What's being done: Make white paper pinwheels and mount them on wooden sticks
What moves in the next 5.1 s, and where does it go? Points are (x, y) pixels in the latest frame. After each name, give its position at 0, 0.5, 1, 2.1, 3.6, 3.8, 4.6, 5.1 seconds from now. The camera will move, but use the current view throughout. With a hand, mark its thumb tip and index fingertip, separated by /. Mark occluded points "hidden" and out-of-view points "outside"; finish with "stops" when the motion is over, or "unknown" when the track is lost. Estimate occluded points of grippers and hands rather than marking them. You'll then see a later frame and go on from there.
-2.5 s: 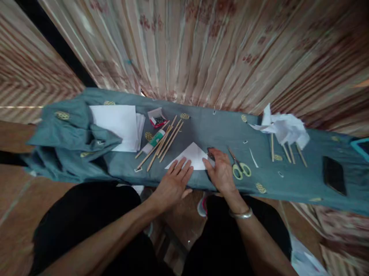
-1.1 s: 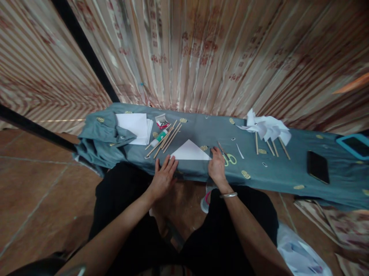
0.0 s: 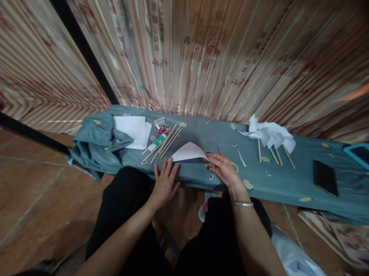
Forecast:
white square paper sheet: (190, 152) (194, 155) (204, 147) (198, 162) (194, 159) stops
left hand: (176, 179)/(178, 165) (177, 181)/(181, 167) (184, 178)/(183, 159) (186, 169)/(189, 168) (189, 176)/(198, 171) (193, 180)/(199, 170) (195, 184)/(199, 168) (195, 184)/(199, 168)
right hand: (206, 158)/(207, 156) (213, 151)/(211, 155) (211, 156)/(212, 155) (216, 172)/(208, 158) (207, 167)/(207, 169) stops

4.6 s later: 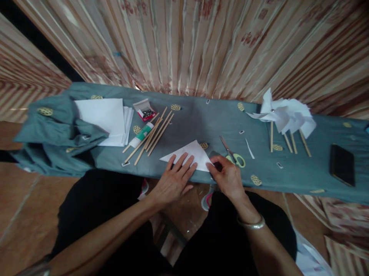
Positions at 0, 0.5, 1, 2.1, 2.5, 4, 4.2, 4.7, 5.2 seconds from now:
white square paper sheet: (193, 155) (192, 155) (192, 155) (193, 160) (194, 158) (191, 147) (189, 147) (191, 125) (180, 102)
green-handled scissors: (232, 156) (232, 156) (232, 156) (232, 156) (232, 156) (232, 154) (231, 155) (237, 147) (204, 166)
left hand: (193, 185)/(196, 166) (192, 185)/(196, 165) (191, 185)/(196, 165) (165, 181)/(169, 163) (165, 182)/(170, 163) (182, 132)/(184, 126) (180, 128)/(184, 125) (175, 116)/(172, 116) (160, 104)/(158, 102)
right hand: (209, 163)/(209, 165) (209, 162)/(208, 165) (200, 164)/(208, 151) (220, 172)/(223, 159) (214, 168)/(212, 161) (239, 157)/(237, 151) (235, 162)/(234, 157) (237, 154)/(237, 149) (205, 171)/(194, 160)

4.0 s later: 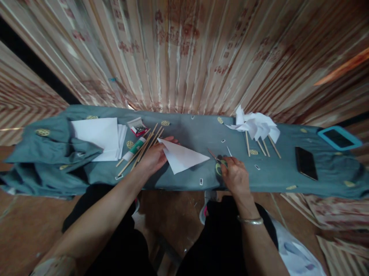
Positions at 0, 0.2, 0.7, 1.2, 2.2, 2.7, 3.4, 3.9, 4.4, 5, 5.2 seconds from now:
white square paper sheet: (180, 157) (179, 157) (179, 138) (169, 120) (178, 127) (178, 127) (182, 130) (183, 131) (183, 134) stops
green-handled scissors: (219, 162) (218, 163) (220, 155) (192, 173) (188, 169) (188, 169) (190, 167) stops
left hand: (172, 145)/(174, 139) (171, 141)/(173, 139) (165, 132)/(163, 131) (153, 122)/(151, 121) (162, 127)/(160, 127) (163, 127)/(161, 127) (166, 130)/(164, 131) (167, 131)/(164, 132) (168, 133)/(167, 133) (170, 135)/(169, 135) (170, 135)/(169, 135)
right hand: (223, 163)/(222, 159) (220, 168)/(220, 164) (219, 160)/(220, 156) (193, 176)/(184, 168) (185, 173)/(178, 165) (183, 174)/(178, 166) (184, 171)/(180, 165) (183, 170)/(180, 166) (183, 170)/(182, 167) stops

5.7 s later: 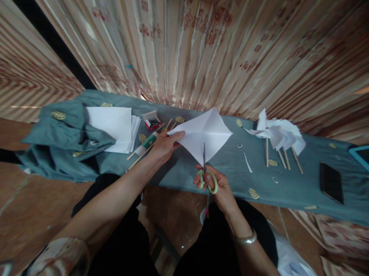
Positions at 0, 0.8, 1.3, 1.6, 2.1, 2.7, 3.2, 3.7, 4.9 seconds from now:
white square paper sheet: (204, 134) (206, 138) (206, 138) (205, 139) (193, 125) (206, 162) (217, 144) (195, 139) (189, 131)
green-handled scissors: (205, 170) (206, 169) (207, 170) (207, 170) (207, 190) (238, 167) (229, 159) (214, 160) (198, 180)
left hand: (188, 133)/(183, 131) (190, 136)/(187, 135) (190, 137)/(187, 135) (191, 137)/(187, 135) (178, 124)/(175, 122) (196, 151)/(194, 148) (208, 162)/(203, 146) (195, 150)/(191, 144) (193, 140)/(188, 135)
right hand: (203, 173)/(196, 169) (203, 171)/(199, 178) (203, 171)/(198, 173) (203, 171)/(198, 172) (207, 202)/(197, 193) (222, 174)/(226, 165) (216, 160)/(222, 156) (202, 162)/(207, 158) (192, 184)/(190, 184)

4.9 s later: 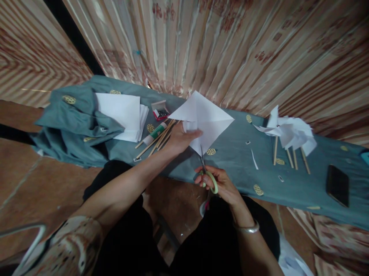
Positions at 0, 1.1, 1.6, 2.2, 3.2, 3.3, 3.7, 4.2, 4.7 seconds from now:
white square paper sheet: (199, 122) (198, 122) (199, 122) (204, 125) (205, 128) (207, 129) (207, 130) (209, 132) (209, 135)
green-handled scissors: (205, 172) (205, 170) (206, 169) (208, 166) stops
left hand: (203, 132)/(198, 127) (203, 133)/(197, 127) (202, 131)/(197, 126) (203, 139)/(199, 130) (203, 141)/(200, 134) (204, 142)/(201, 136) (205, 144)/(202, 136) (205, 146)/(203, 140) (206, 148)/(204, 142)
right hand: (200, 175)/(196, 175) (199, 174)/(196, 172) (199, 174)/(198, 172) (202, 173)/(200, 170) (201, 171)/(200, 169) (202, 170)/(200, 169) stops

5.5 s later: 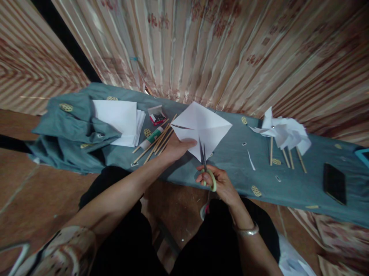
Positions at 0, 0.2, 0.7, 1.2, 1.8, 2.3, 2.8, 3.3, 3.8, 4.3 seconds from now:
white square paper sheet: (199, 130) (194, 122) (210, 151) (217, 150) (198, 134) (179, 122) (182, 125) (185, 125) stops
green-handled scissors: (206, 169) (215, 171) (240, 154) (242, 151) (218, 150) (201, 176) (201, 185) stops
left hand: (198, 142)/(195, 135) (191, 134)/(188, 128) (195, 155)/(197, 155) (200, 136)/(207, 146) (187, 133)/(185, 131) (168, 122)/(167, 117) (169, 126)/(168, 117) (171, 126)/(172, 117) stops
right hand: (200, 173)/(197, 171) (211, 176)/(205, 174) (233, 154)/(229, 152) (227, 151)/(229, 149) (211, 147)/(209, 154) (196, 182)/(188, 175) (197, 193)/(186, 185) (197, 192)/(187, 186) (198, 191)/(187, 185) (194, 190)/(188, 183)

